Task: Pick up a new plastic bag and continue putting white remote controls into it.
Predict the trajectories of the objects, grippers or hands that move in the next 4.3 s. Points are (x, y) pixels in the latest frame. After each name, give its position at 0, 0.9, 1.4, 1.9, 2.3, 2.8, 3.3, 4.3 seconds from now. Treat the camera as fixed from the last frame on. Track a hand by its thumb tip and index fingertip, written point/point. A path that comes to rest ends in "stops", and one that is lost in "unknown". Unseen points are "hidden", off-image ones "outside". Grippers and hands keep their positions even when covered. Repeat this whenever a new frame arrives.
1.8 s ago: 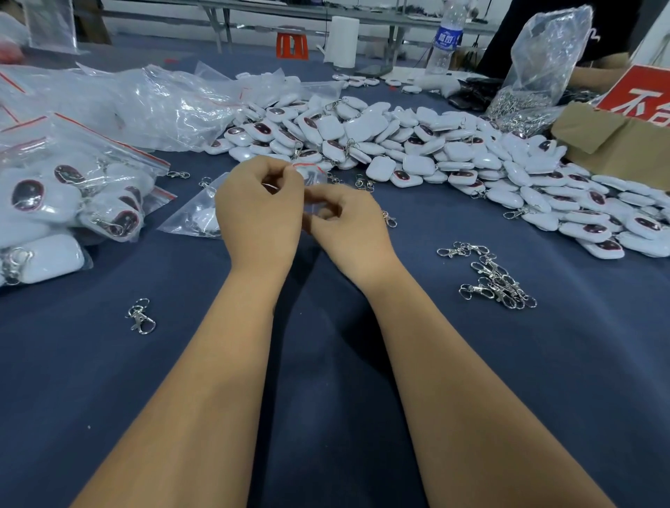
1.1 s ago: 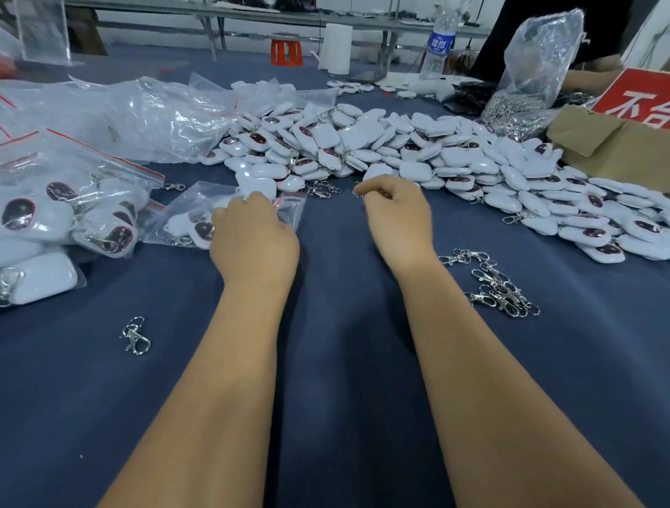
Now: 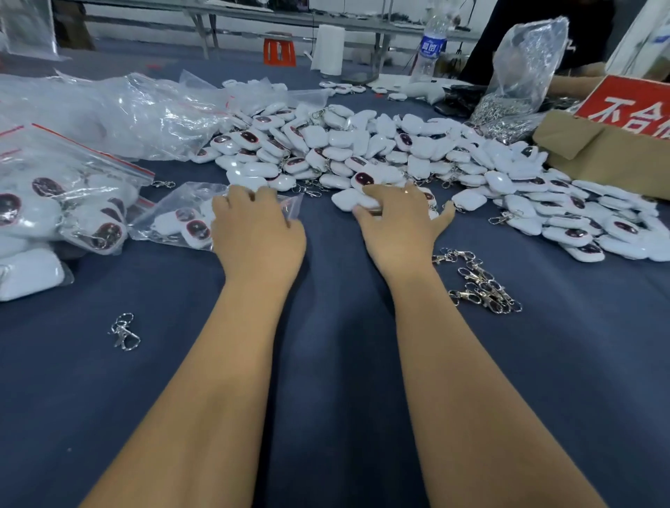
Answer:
white keychain remote: (356, 201) (333, 194) (325, 205) (322, 203) (327, 204) (322, 202) (339, 187) (349, 183)
left hand: (281, 217)/(265, 198) (331, 206)/(333, 191) (326, 218)/(330, 200) (327, 209)/(327, 200) (328, 204)/(332, 205) (319, 197)/(319, 206) (295, 205)/(300, 189) (280, 223)/(282, 234)
right hand: (364, 198)/(366, 185) (335, 194)/(328, 181) (331, 194)/(325, 193) (324, 203)/(312, 207) (332, 202)/(317, 196) (326, 201)/(314, 194) (345, 186)/(340, 178) (333, 192)/(340, 186)

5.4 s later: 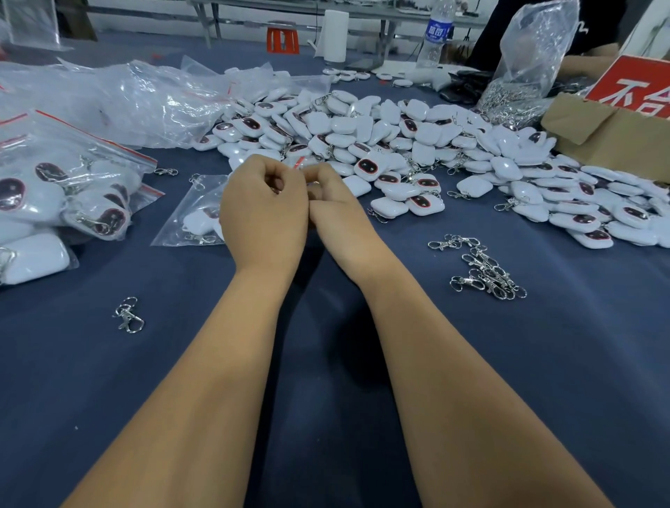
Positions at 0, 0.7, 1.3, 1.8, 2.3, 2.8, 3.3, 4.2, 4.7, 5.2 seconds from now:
white keychain remote: (388, 207) (368, 191) (350, 176) (333, 190) (332, 188) (329, 189) (327, 190) (331, 187) (351, 173) (308, 187)
left hand: (285, 172)/(294, 178) (276, 197)/(270, 194) (309, 187)/(319, 164) (319, 189)/(323, 168) (322, 193)/(329, 175) (320, 190)/(328, 177) (318, 193)/(328, 177) (308, 180)/(319, 167) (270, 210)/(274, 215) (289, 174)/(302, 162)
right hand: (305, 216)/(288, 189) (372, 212)/(361, 186) (367, 176)/(367, 157) (339, 183)/(341, 161) (323, 207)/(322, 187) (329, 196)/(317, 190) (327, 192)/(321, 186) (328, 189)/(323, 188) (338, 182)/(345, 174) (298, 200)/(309, 187)

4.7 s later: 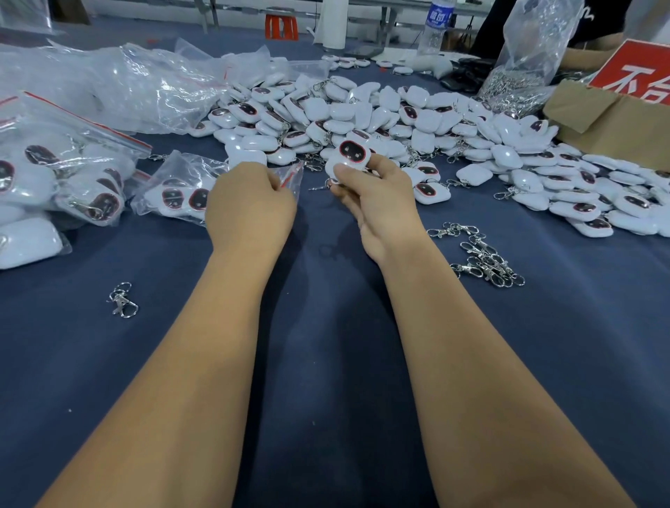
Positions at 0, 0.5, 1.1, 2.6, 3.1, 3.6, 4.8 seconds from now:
white keychain remote: (349, 158) (305, 170) hidden hidden hidden hidden hidden
white keychain remote: (414, 176) (414, 176) (414, 176) (323, 173) (324, 178) (326, 175) (334, 172)
left hand: (267, 197)/(271, 202) (286, 159)/(299, 146) (298, 164)/(313, 155) (323, 188)/(328, 169) (327, 193)/(338, 187) (326, 190)/(327, 166) (309, 161)/(327, 158)
right hand: (336, 168)/(343, 160) (295, 186)/(306, 172) (316, 203)/(300, 214) (336, 163)/(328, 162) (334, 166)/(325, 161) (329, 175)/(321, 166) (336, 169)/(331, 168)

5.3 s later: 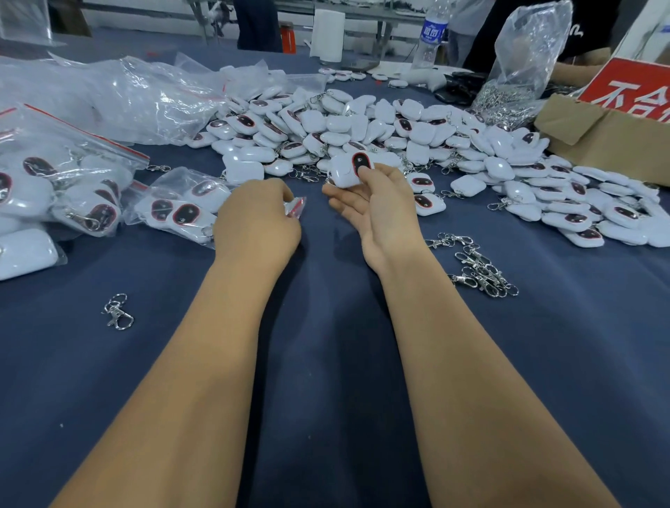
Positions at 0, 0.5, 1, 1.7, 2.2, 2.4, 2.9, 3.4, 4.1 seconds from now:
white keychain remote: (351, 169) (313, 171) (326, 167) hidden hidden hidden hidden hidden hidden
white keychain remote: (428, 204) (428, 204) (428, 204) (428, 204) (428, 204) (428, 204) (380, 202) (339, 201) (313, 191)
left hand: (286, 207)/(289, 196) (272, 178)/(290, 182) (286, 191)/(305, 176) (294, 178)/(310, 162) (282, 173)/(297, 161) (289, 178)/(301, 166) (270, 206)/(280, 196) (311, 210)/(321, 191) (317, 210)/(322, 175)
right hand: (356, 171)/(358, 166) (319, 172)/(319, 165) (337, 168)/(307, 173) (308, 199)/(301, 187) (303, 218)/(272, 204) (317, 206)/(292, 191) (379, 209)/(381, 179) (348, 209)/(346, 207) (330, 192)/(316, 178)

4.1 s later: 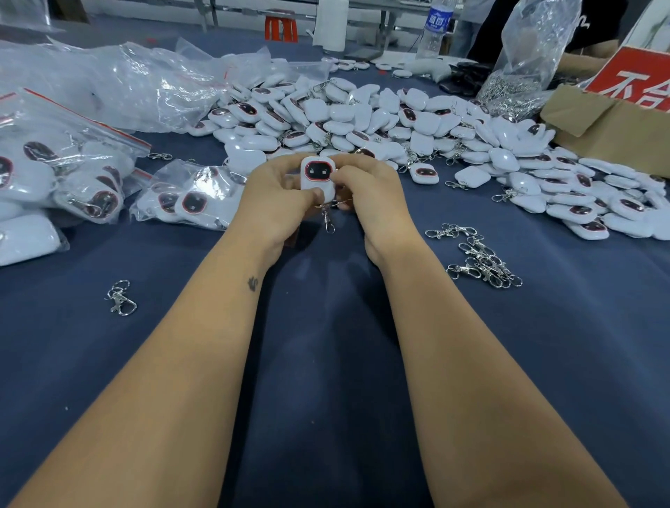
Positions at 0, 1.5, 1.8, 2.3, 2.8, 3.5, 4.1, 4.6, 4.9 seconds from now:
clear zip bag with red seal: (196, 194) (196, 194) (196, 195) (192, 194) (194, 198) (213, 195) stops
white keychain remote: (317, 178) (324, 181) (331, 167) (343, 141) (301, 159) hidden hidden hidden hidden
white keychain remote: hidden hidden hidden hidden hidden (351, 184) (330, 172) stops
left hand: (321, 200)/(326, 164) (317, 177)/(330, 164) (282, 164)/(286, 144) (279, 179)/(284, 192) (283, 138)/(298, 139) (335, 178)/(343, 186) (327, 182)/(341, 167) (326, 188)/(342, 181) (334, 187)/(341, 180)
right hand: (333, 181)/(320, 166) (330, 180)/(323, 172) (338, 171)/(338, 162) (348, 147)/(337, 143) (300, 174)/(297, 170) (350, 190)/(350, 166) (345, 155)/(325, 168) (337, 163)/(328, 170) (329, 172)/(321, 175)

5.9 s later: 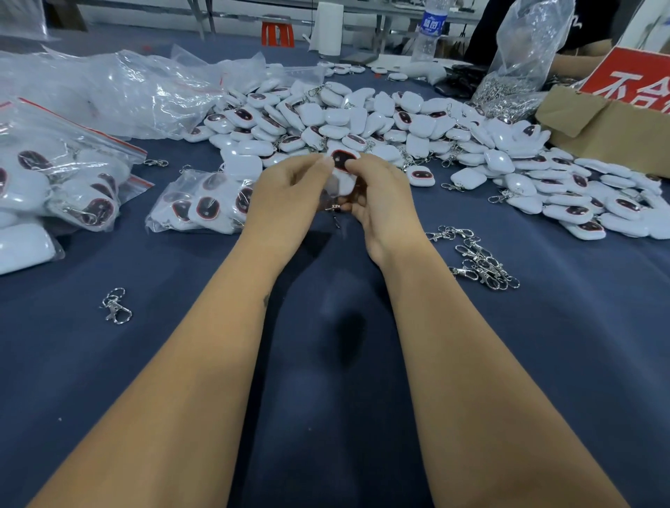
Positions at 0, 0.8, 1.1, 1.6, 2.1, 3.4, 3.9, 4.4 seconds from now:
clear zip bag with red seal: (205, 201) (185, 202) (181, 206) (184, 206) (197, 201) (184, 199) stops
white keychain remote: (340, 171) (314, 151) (311, 165) (296, 153) hidden hidden hidden hidden
white keychain remote: (420, 176) (420, 176) (420, 176) (420, 176) (420, 176) (316, 182) (321, 188) (324, 190)
left hand: (327, 160)/(343, 162) (277, 177)/(268, 138) (275, 156)/(247, 127) (261, 147)/(257, 107) (285, 176)/(301, 164) (306, 184)/(324, 165) (320, 201)/(336, 176) (320, 206)/(340, 175)
right hand: (345, 167)/(339, 167) (322, 159)/(306, 151) (318, 169)/(311, 170) (299, 155)/(301, 158) (335, 155)/(320, 171) (322, 193)/(321, 157) (330, 207)/(323, 175) (327, 209)/(328, 179)

